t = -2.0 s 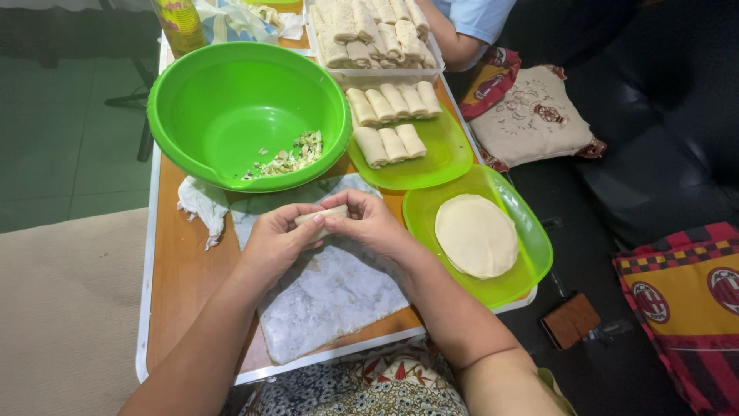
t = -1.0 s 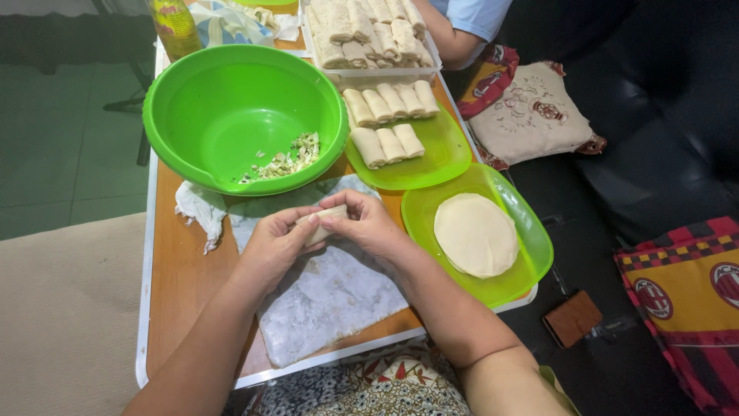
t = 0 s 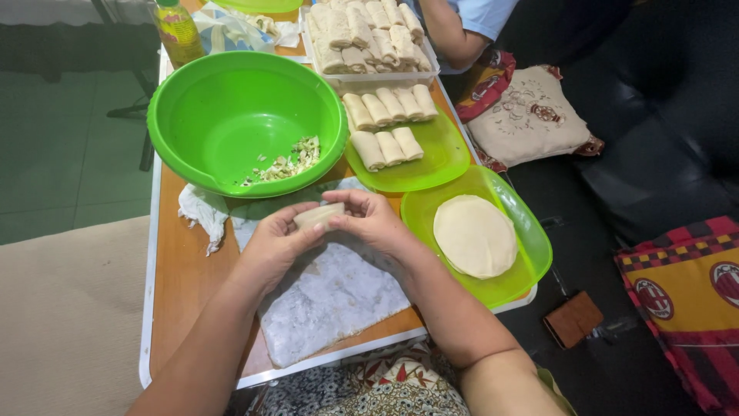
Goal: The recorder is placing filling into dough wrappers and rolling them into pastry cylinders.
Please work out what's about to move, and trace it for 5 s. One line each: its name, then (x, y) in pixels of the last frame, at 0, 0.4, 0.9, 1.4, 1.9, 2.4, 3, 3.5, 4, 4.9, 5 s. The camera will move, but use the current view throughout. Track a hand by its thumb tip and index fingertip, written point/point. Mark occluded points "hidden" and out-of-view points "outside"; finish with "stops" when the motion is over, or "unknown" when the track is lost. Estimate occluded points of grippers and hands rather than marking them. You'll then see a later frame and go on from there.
rolled dough pastry: (320, 217) (318, 217) (325, 208) (304, 211) (300, 208) (300, 210) (307, 215) (306, 216) (305, 213) stops
left hand: (318, 225)/(322, 207) (315, 226)/(318, 207) (319, 227)/(316, 191) (291, 212)/(307, 193) (305, 221)/(306, 192) (302, 217)/(304, 191) (310, 224)/(314, 198) (309, 222)/(310, 196) (293, 211)/(305, 191) stops
right hand: (332, 220)/(324, 198) (333, 218)/(324, 194) (341, 206)/(335, 191) (320, 225)/(331, 184) (299, 256)/(310, 193) (328, 235)/(323, 189) (323, 226)/(332, 213) (326, 223)/(333, 215) (338, 213)/(344, 204) (305, 245)/(303, 201) (301, 251)/(303, 199)

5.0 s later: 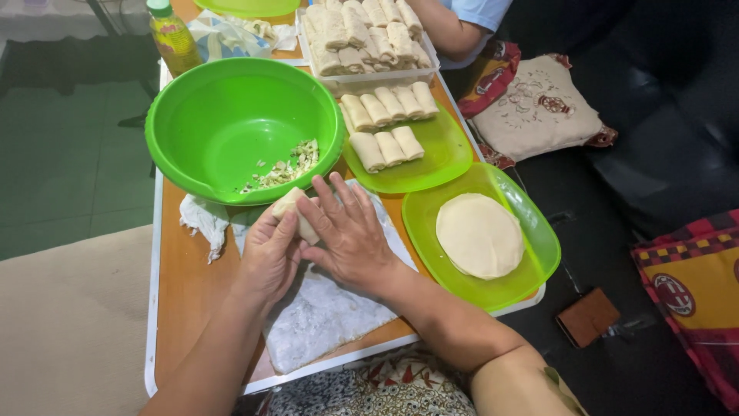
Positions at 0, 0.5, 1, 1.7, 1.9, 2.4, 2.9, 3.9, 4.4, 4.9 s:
rolled dough pastry: (298, 214) (299, 215) (304, 214) (305, 214) (304, 213) (303, 211) (314, 213) (329, 215) (325, 213) (331, 205)
left hand: (287, 213)/(303, 197) (298, 215)/(312, 196) (299, 214)/(315, 195) (293, 212)/(313, 197) (293, 212)/(312, 197) (294, 215)/(314, 202) (310, 223)/(314, 200) (317, 224)/(323, 206) (315, 223)/(318, 205) (302, 207)/(316, 197)
right hand: (300, 251)/(299, 199) (299, 268)/(300, 201) (314, 265)/(309, 198) (307, 254)/(310, 192) (310, 256)/(311, 192) (313, 265)/(308, 202) (323, 230)/(319, 204) (335, 215)/(339, 178) (332, 221)/(338, 176) (342, 203)/(346, 166)

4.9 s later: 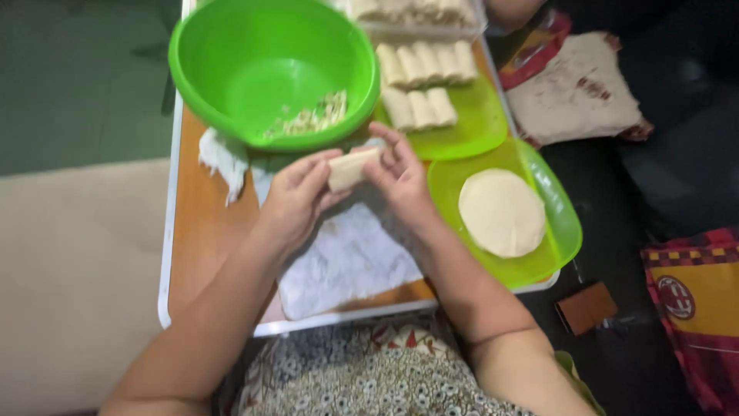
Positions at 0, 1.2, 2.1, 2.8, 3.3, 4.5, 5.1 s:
rolled dough pastry: (353, 169) (370, 157) (363, 162) (363, 160) (358, 164) (354, 164) (353, 171)
left hand: (323, 167)/(338, 158) (328, 173)/(332, 169) (333, 175)/(332, 169) (332, 174)/(324, 164) (329, 172)/(325, 163) (325, 168)/(324, 164) (323, 166)/(334, 156)
right hand: (366, 168)/(374, 128) (377, 160)/(400, 121) (368, 171)/(393, 133) (367, 170)/(389, 138) (363, 175)/(383, 142) (363, 167)/(381, 129) (365, 163)/(374, 130)

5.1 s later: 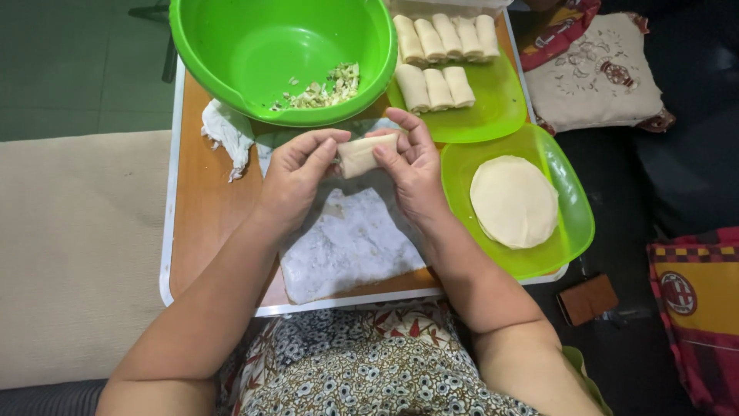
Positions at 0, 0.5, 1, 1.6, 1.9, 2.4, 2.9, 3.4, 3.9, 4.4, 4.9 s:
left hand: (335, 148)/(347, 139) (349, 162)/(352, 141) (326, 141)/(342, 136) (333, 154)/(345, 128) (348, 167)/(353, 135) (347, 159)/(353, 142) (349, 160)/(353, 148) (348, 170)/(346, 136) (346, 165)/(351, 149) (343, 160)/(348, 147) (325, 145)/(346, 138)
right hand: (380, 147)/(390, 112) (375, 151)/(387, 113) (380, 148)/(390, 111) (387, 143)/(388, 112) (386, 145)/(384, 116) (393, 143)/(400, 111) (386, 149)/(398, 117) (377, 158)/(386, 122) (379, 156)/(381, 124) (379, 155)/(381, 117) (370, 165)/(377, 125)

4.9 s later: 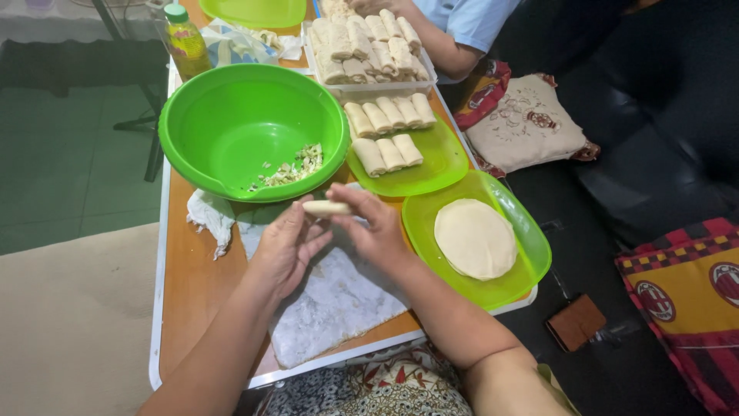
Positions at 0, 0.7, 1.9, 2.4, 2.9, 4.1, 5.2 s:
rolled dough pastry: (327, 209) (329, 215) (334, 226) (332, 211) (333, 221) stops
left hand: (296, 207)/(315, 198) (323, 231)/(324, 206) (330, 242)/(336, 215) (326, 231)/(318, 199) (328, 233)/(322, 196) (327, 225)/(331, 216) (325, 219)/(331, 215)
right hand: (336, 218)/(336, 183) (345, 214)/(349, 178) (350, 231)/(364, 181) (354, 207)/(356, 172) (345, 221)/(343, 191) (338, 225)/(336, 202) (338, 223)/(334, 198)

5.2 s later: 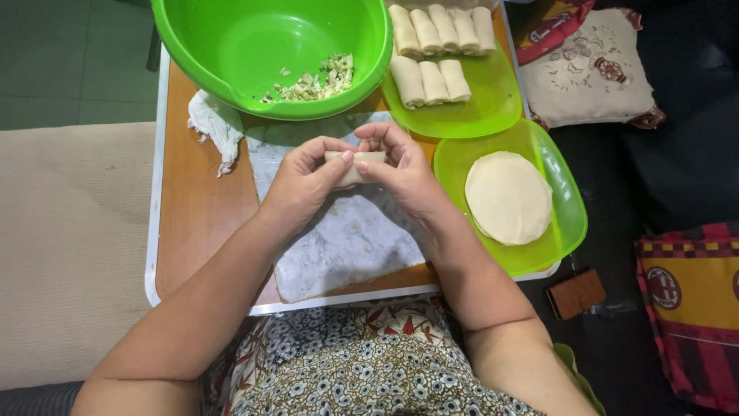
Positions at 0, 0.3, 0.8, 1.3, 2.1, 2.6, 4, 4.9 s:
rolled dough pastry: (354, 166) (357, 167) (356, 169) (355, 170) (351, 168) (350, 173) (355, 172) (369, 155)
left hand: (348, 158)/(355, 155) (356, 170)/(359, 154) (350, 163)/(354, 157) (350, 161)/(355, 158) (340, 154)/(348, 153) (343, 166)/(350, 162) (343, 167)/(350, 156) (325, 140)/(351, 133)
right hand: (361, 166)/(359, 135) (368, 155)/(364, 135) (364, 170)/(362, 138) (364, 161)/(361, 139) (365, 168)/(363, 135) (362, 169)/(358, 147) (368, 164)/(367, 149) (389, 144)/(389, 127)

